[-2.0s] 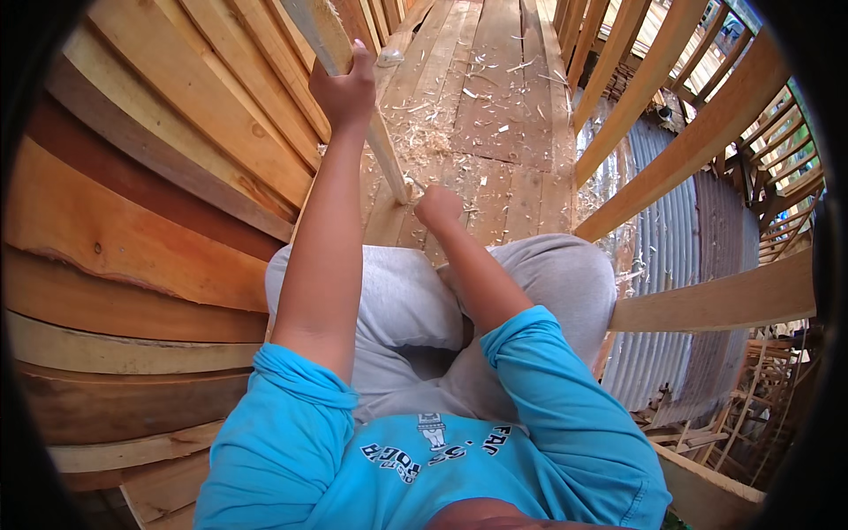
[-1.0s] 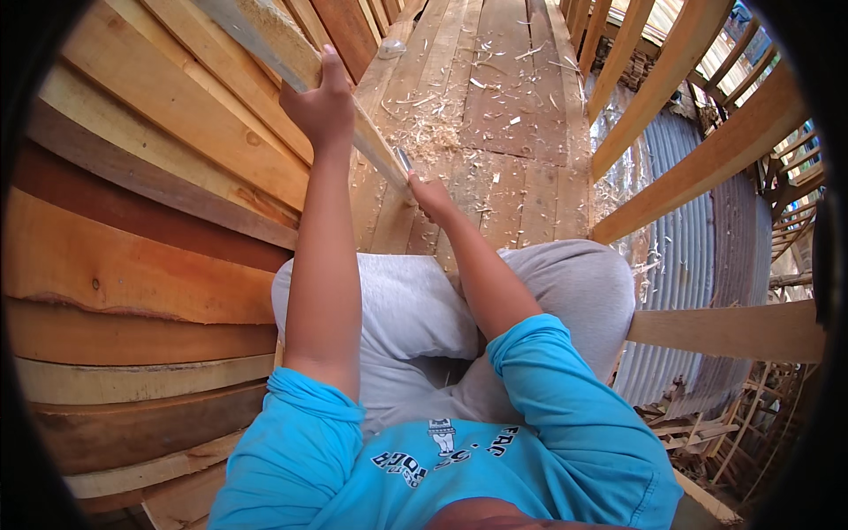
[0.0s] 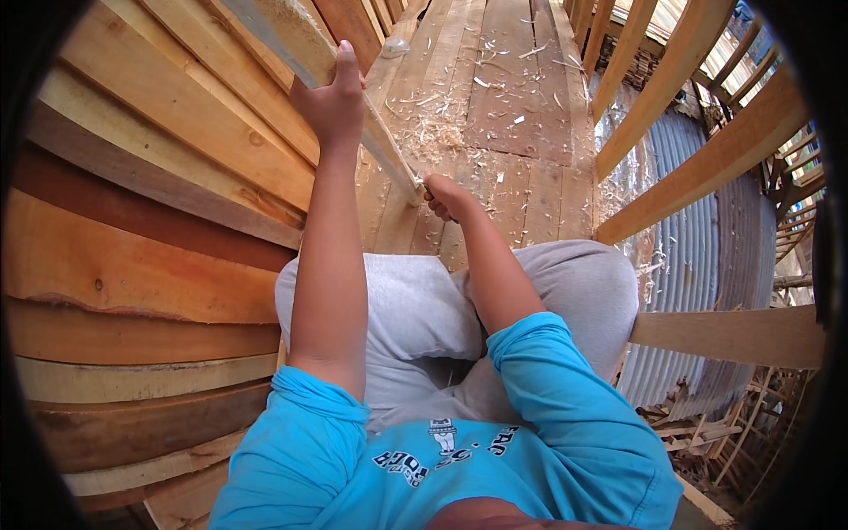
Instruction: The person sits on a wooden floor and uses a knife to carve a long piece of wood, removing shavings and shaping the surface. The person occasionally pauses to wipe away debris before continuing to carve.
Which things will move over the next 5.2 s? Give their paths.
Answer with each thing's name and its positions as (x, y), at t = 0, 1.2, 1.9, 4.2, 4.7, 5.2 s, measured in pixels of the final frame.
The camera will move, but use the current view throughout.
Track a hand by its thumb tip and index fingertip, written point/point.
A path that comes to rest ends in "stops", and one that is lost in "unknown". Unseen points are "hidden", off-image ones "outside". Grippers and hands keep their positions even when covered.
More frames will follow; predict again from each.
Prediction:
long pale piece of wood: (318, 66) (265, 91) (237, 123) (339, 137) stops
dark-handled knife: (424, 189) (433, 170) (444, 31) (399, 170) stops
left hand: (350, 45)/(336, 44) (295, 68)/(287, 74) (275, 102)/(271, 111) unknown
right hand: (419, 173)/(431, 194) (430, 155)/(440, 185) (433, 37)/(417, 64) (392, 183)/(400, 169) stops

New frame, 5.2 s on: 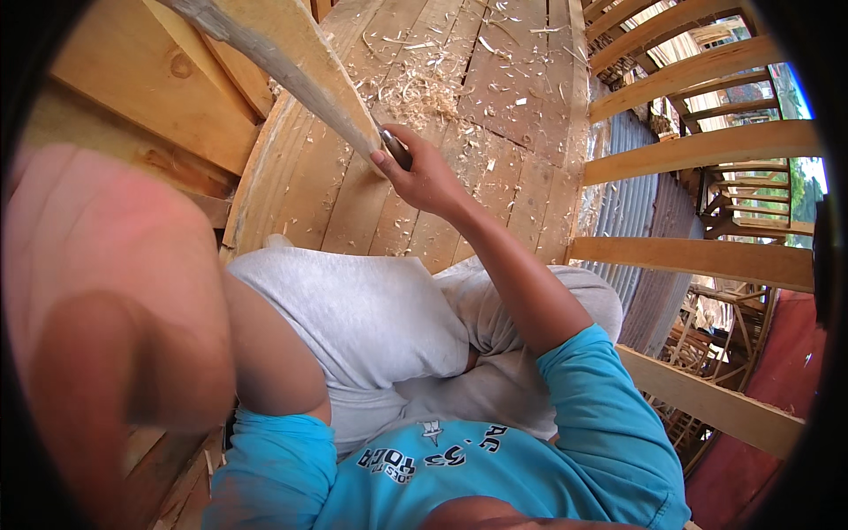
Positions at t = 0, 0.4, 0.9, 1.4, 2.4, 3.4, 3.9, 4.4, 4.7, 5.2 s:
long pale piece of wood: (307, 73) (309, 63) (232, 55) (295, 40) (266, 53) (237, 78) (234, 74) (224, 86) (231, 86) (237, 83)
dark-handled knife: (388, 139) (397, 150) (365, 141) (396, 156) (375, 143) (377, 121) (381, 134) (377, 133) (381, 134) (392, 133)
right hand: (377, 152)/(383, 134) (398, 147)/(400, 165) (389, 148)/(388, 180) (415, 149)/(414, 175) (400, 153)/(396, 171) (386, 133)/(383, 160) (390, 141)/(395, 164) (386, 141)/(391, 164) (387, 140)/(391, 173) (398, 148)/(409, 162)

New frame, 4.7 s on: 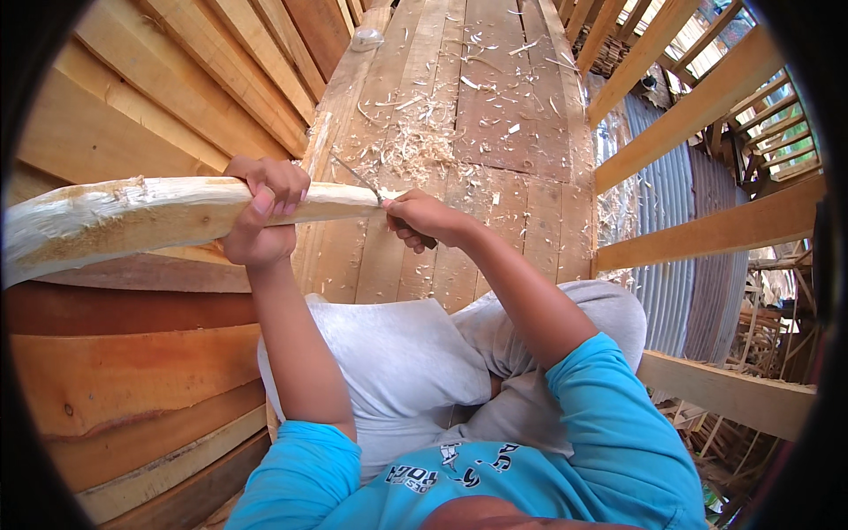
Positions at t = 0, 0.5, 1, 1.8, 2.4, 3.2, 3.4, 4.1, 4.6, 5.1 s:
dark-handled knife: (378, 196) (393, 191) (385, 194) (363, 198) (388, 195) (362, 201) (382, 199) (403, 198) (421, 179) (401, 183)
right hand: (384, 200)/(394, 228) (399, 203)/(416, 212) (393, 198)/(406, 218) (379, 207)/(391, 224) (389, 203)/(401, 223) (384, 210)/(397, 223) (395, 216)/(405, 224) (411, 209)/(422, 217) (428, 184)/(442, 185) (414, 195)/(423, 215)

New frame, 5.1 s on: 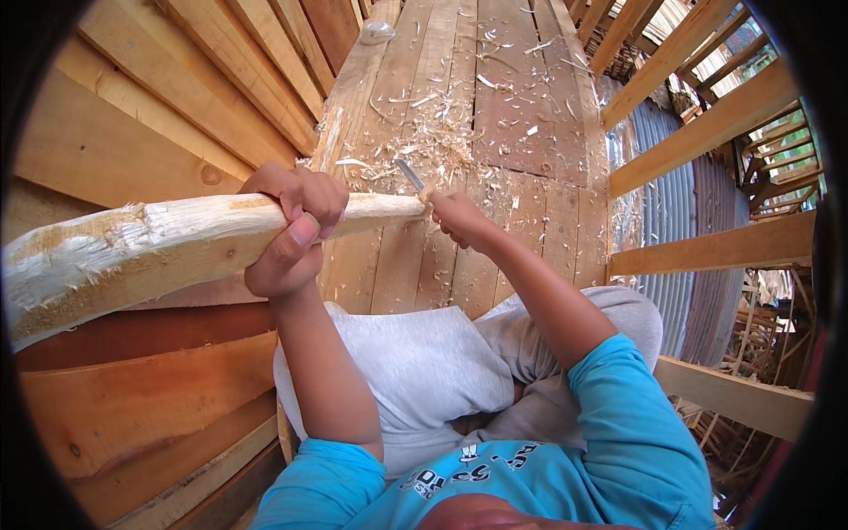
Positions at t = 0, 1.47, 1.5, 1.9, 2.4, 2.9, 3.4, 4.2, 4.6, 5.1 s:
long pale piece of wood: (252, 229) (229, 257) (229, 255) (253, 234) (263, 244) (250, 215) (230, 213) (253, 223) stops
dark-handled knife: (419, 185) (437, 170) (436, 178) (398, 192) (412, 203) (403, 184) (399, 194) (427, 190) (413, 193) (417, 189)
left hand: (304, 227)/(290, 215) (285, 242)/(270, 234) (284, 239)/(270, 232) (314, 235)/(304, 220) (334, 269)/(309, 242) (299, 207)/(277, 163) (246, 167)/(213, 144) (311, 203)/(277, 185) (325, 205)/(280, 182) (310, 199)/(272, 182)
right hand: (432, 198)/(442, 219) (436, 180)/(447, 187) (433, 179)/(443, 185) (421, 189)/(426, 212) (426, 201)/(431, 228) (414, 193)/(418, 204) (403, 209)/(412, 207) (440, 181)/(443, 212) (429, 189)/(430, 223) (420, 189)/(431, 216)

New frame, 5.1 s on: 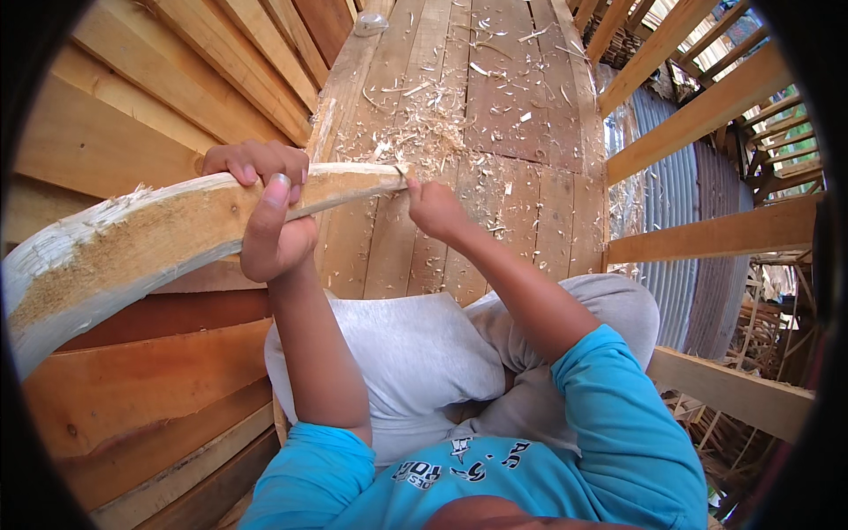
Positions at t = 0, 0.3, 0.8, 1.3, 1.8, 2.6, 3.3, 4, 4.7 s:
long pale piece of wood: (232, 212) (238, 221) (220, 237) (233, 229) (226, 227) (219, 223) (216, 228) (200, 212) (226, 201)
dark-handled knife: (403, 179) (396, 172) (347, 185) (411, 182) (391, 185) (388, 184) (356, 188) (362, 185) (375, 178)
left hand: (280, 188)/(246, 174) (291, 202)/(258, 181) (273, 222)/(239, 203) (287, 224)/(253, 200) (271, 217)/(242, 197) (263, 198)/(228, 185) (250, 201)/(216, 189) (234, 184)/(204, 181) (278, 173)/(241, 167)
right hand: (406, 179)/(418, 205) (400, 179)/(414, 204) (373, 190)/(391, 212) (417, 186)/(431, 205) (396, 186)/(412, 211) (394, 188)/(407, 209) (368, 197)/(384, 220) (379, 196)/(391, 214) (394, 186)/(403, 209)

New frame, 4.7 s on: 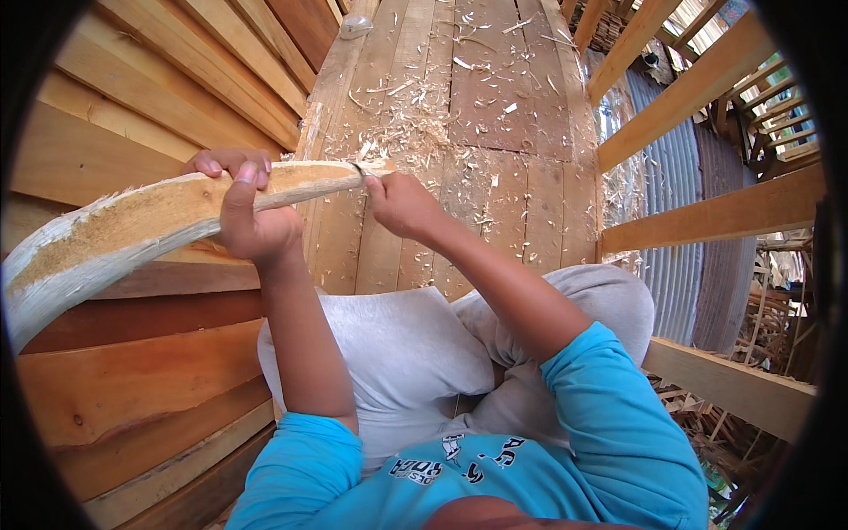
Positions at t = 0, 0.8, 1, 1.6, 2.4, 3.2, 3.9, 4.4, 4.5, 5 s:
long pale piece of wood: (208, 203) (179, 212) (187, 197) (182, 202) (178, 204) (190, 198) (200, 189) (189, 196) (193, 197) (173, 201)
dark-handled knife: (362, 175) (326, 176) (388, 170) (340, 164) (337, 164) (367, 173) (401, 171) (368, 177) (329, 168) (319, 175)
left hand: (252, 175)/(220, 172) (224, 181)/(197, 176) (245, 170)/(214, 163) (238, 180)/(210, 168) (255, 180)/(228, 166) (255, 178)/(229, 164) (268, 165)/(239, 154) (247, 172)/(217, 161) (248, 170)/(218, 162) (224, 173)/(197, 169)
right hand: (379, 182)/(391, 204) (348, 188)/(368, 208) (392, 180)/(402, 201) (354, 179)/(373, 202) (350, 173)/(374, 201) (371, 178)/(385, 196) (405, 179)/(415, 198) (373, 180)/(386, 204) (346, 181)/(363, 206) (339, 191)/(359, 212)

